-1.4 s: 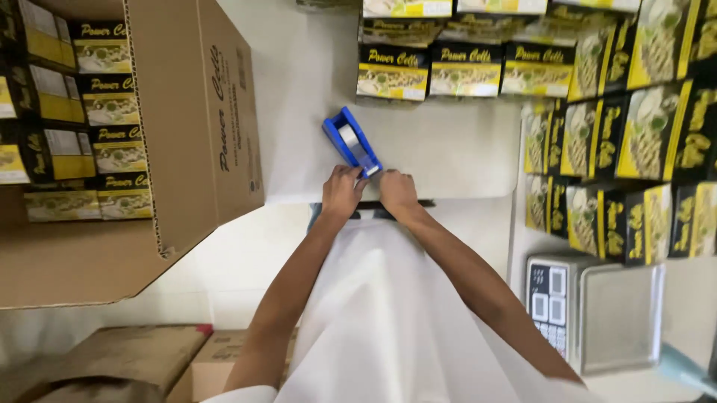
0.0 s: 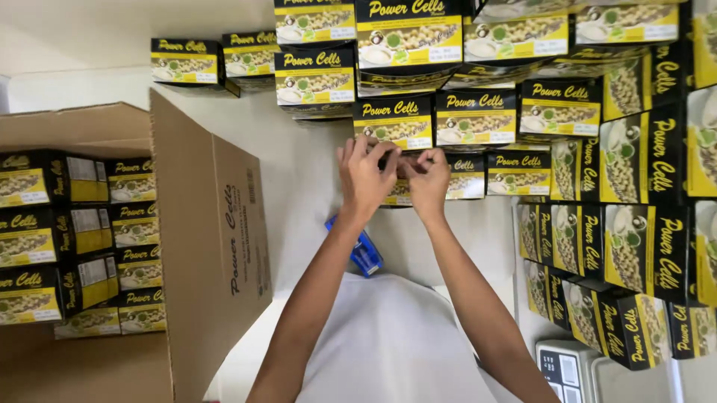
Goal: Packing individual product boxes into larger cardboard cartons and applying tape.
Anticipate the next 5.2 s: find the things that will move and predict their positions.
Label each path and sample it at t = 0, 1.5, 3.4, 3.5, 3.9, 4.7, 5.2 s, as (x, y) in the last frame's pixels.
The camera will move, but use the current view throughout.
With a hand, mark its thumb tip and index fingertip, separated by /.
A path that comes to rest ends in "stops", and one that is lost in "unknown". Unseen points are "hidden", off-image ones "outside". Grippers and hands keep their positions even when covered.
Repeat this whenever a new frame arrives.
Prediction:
black and yellow Power Cells box: (251, 57) hidden (254, 51) (257, 58) (247, 40) (471, 243) (467, 265)
piece of clear tape: hidden hidden hidden (465, 279) (459, 271) (458, 291) (457, 306)
left hand: (395, 152)/(393, 147) (364, 288)/(351, 267) (242, 74)/(241, 26) (245, 76)/(240, 32) (232, 72)/(220, 15) (437, 277)/(431, 215) (450, 287)/(450, 240)
right hand: (399, 161)/(418, 159) (366, 261)/(368, 258) unknown

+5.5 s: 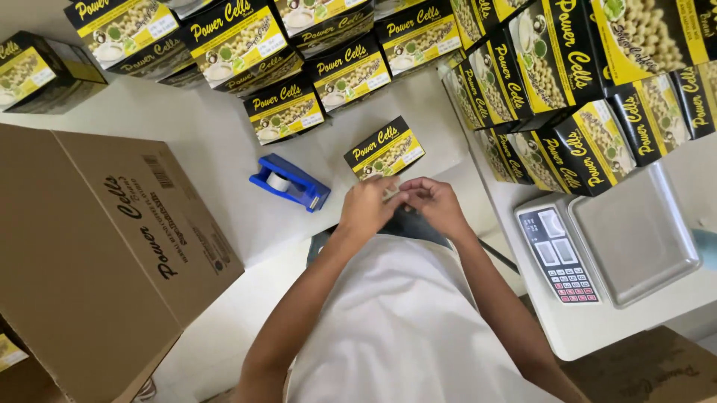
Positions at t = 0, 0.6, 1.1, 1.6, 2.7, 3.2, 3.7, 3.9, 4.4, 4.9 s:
black and yellow Power Cells box: (384, 151) (384, 151) (384, 151) (379, 145) (372, 121) (419, 76) (431, 94) stops
black and yellow Power Cells box: (43, 73) (43, 73) (43, 73) (43, 73) (53, 82) (15, 13) (171, 83) (259, 122) (361, 143) (365, 139)
piece of clear tape: (393, 194) (396, 185) (393, 169) hidden hidden hidden hidden hidden hidden hidden
left hand: (408, 202)/(396, 176) (402, 185)/(400, 183) (390, 165)/(384, 162) (375, 156)/(364, 146) (45, 44)/(26, 43) (46, 46)/(11, 3) unknown
right hand: (405, 197)/(402, 189) (406, 191)/(401, 186) (394, 172)/(413, 164) (395, 167)/(414, 157) (359, 154)/(379, 99) (386, 111)/(435, 57) (405, 145)/(445, 98) (423, 180)/(443, 152) (401, 215)/(404, 201) (297, 196)/(303, 188)

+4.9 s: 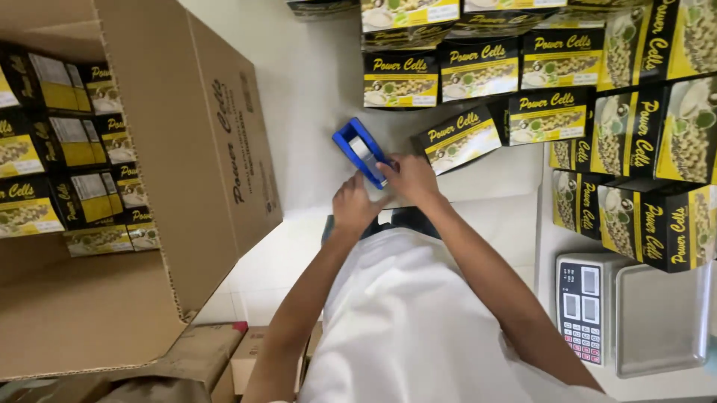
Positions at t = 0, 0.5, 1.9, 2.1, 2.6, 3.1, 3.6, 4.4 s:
piece of clear tape: hidden hidden (431, 227) (451, 236) (480, 181) hidden hidden hidden
left hand: (387, 198)/(361, 172) (377, 188)/(358, 157) (432, 225)/(431, 218) (450, 229)/(450, 217) (482, 176)/(485, 161) (471, 140)/(477, 130) (474, 140)/(472, 107) (381, 198)/(365, 179)
right hand: (380, 166)/(386, 160) (388, 175)/(383, 182) (434, 241)/(432, 231) (450, 248)/(445, 241) (481, 191)/(486, 183) (469, 154)/(478, 159) (470, 154)/(478, 157) (391, 186)/(393, 176)

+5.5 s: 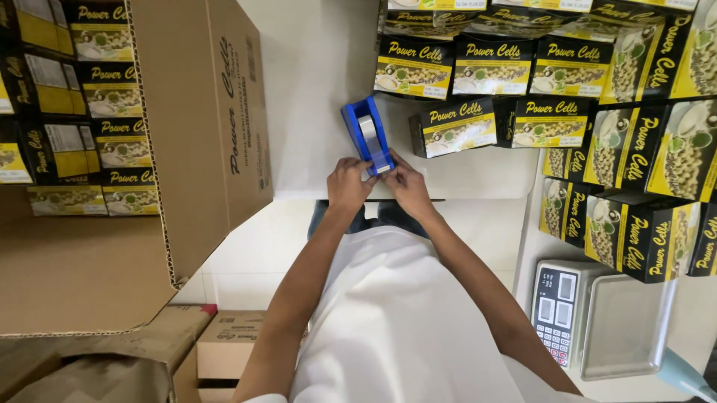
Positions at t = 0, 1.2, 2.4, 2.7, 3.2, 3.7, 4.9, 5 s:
piece of clear tape: hidden (475, 105) outside hidden hidden hidden hidden hidden
piece of clear tape: hidden hidden hidden hidden hidden hidden (414, 176) (427, 185)
left hand: (375, 178)/(369, 164) (492, 76)/(486, 76) outside outside (368, 175)/(358, 157) (372, 175)/(364, 164) (368, 151)/(363, 141) (408, 82)/(397, 72)
right hand: (386, 178)/(384, 180) (489, 132)/(462, 127) outside outside (389, 170)/(402, 151) (375, 166)/(375, 163) (403, 176)/(405, 172) (419, 183)/(422, 177)

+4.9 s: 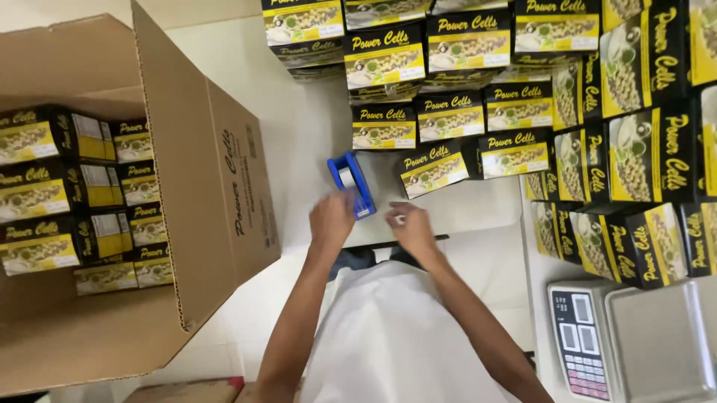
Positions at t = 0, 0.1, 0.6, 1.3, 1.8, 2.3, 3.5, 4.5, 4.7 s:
piece of clear tape: (398, 218) (411, 225) (471, 271) (486, 166) (484, 138) (508, 88) outside hidden hidden
left hand: (351, 203)/(347, 195) (369, 143)/(359, 137) (394, 96)/(402, 59) (504, 165)/(492, 143) (497, 130)/(498, 125) (516, 75)/(510, 70) outside (330, 210)/(328, 201) (357, 231)/(349, 213)
right hand: (387, 220)/(389, 216) (403, 224)/(406, 219) (475, 274)/(470, 271) (482, 185)/(480, 174) (475, 155)/(470, 145) (503, 111)/(495, 93) outside/(497, 4) (363, 215)/(365, 206) (358, 203)/(365, 194)

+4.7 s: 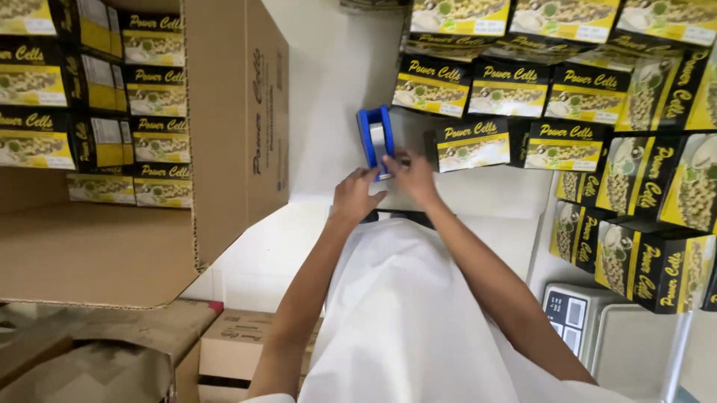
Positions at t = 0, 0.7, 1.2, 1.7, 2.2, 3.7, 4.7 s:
piece of clear tape: hidden hidden hidden hidden (448, 185) outside (705, 26)
left hand: (380, 189)/(375, 168) (378, 182)/(373, 169) (377, 181)/(376, 169) (371, 180)/(372, 164) (454, 183)/(441, 184) outside outside
right hand: (387, 159)/(395, 151) (389, 185)/(389, 186) (388, 183)/(394, 185) (394, 192)/(397, 187) (454, 184)/(437, 198) (712, 84)/(698, 75) (675, 57)/(671, 48)

